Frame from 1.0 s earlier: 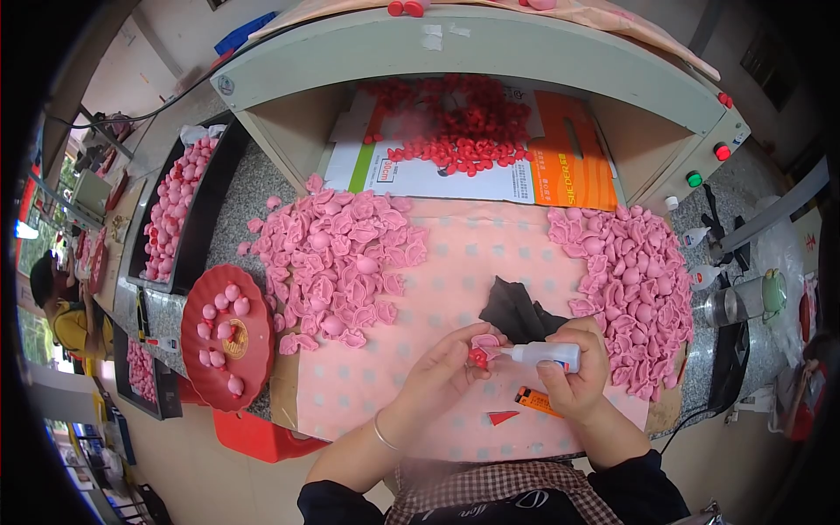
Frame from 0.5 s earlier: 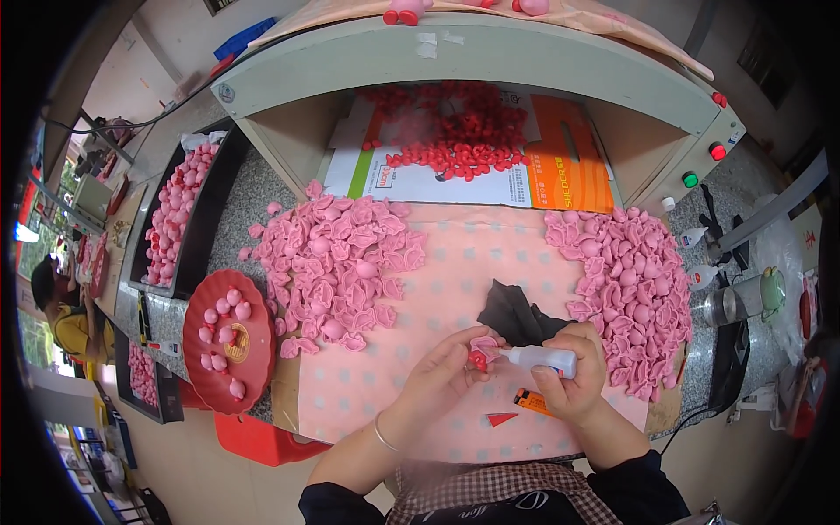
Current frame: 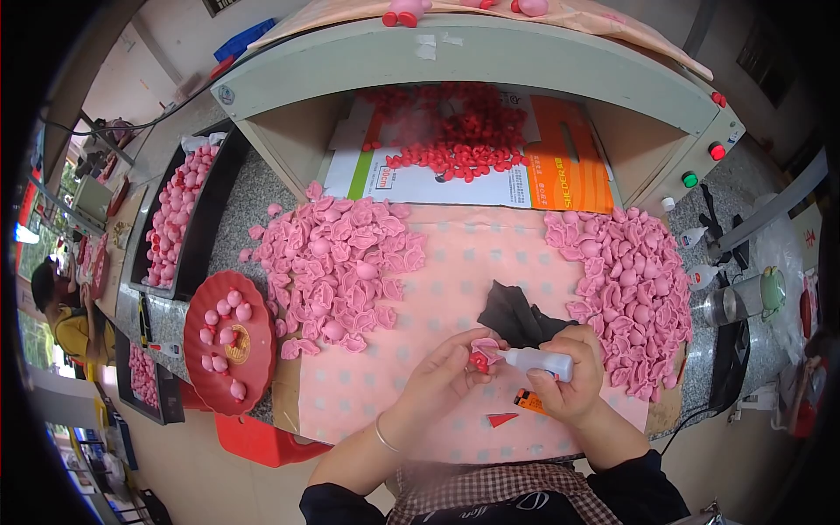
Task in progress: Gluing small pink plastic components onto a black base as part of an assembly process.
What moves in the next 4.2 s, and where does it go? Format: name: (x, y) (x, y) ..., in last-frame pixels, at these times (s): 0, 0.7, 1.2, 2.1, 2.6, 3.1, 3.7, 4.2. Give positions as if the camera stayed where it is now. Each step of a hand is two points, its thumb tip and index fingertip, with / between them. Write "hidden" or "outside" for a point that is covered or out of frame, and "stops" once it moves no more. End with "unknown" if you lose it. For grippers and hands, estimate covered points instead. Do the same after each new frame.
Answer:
small translucent glue bottle: (538, 362) (531, 375) (527, 377) (541, 368) (549, 365) (552, 360) (558, 361) (562, 361)
right hand: (528, 371)/(547, 346) (516, 385)/(539, 359) (512, 384)/(535, 361) (529, 377)/(549, 352) (537, 372)/(559, 348) (539, 368)/(561, 343) (545, 369)/(568, 346) (549, 369)/(570, 346)

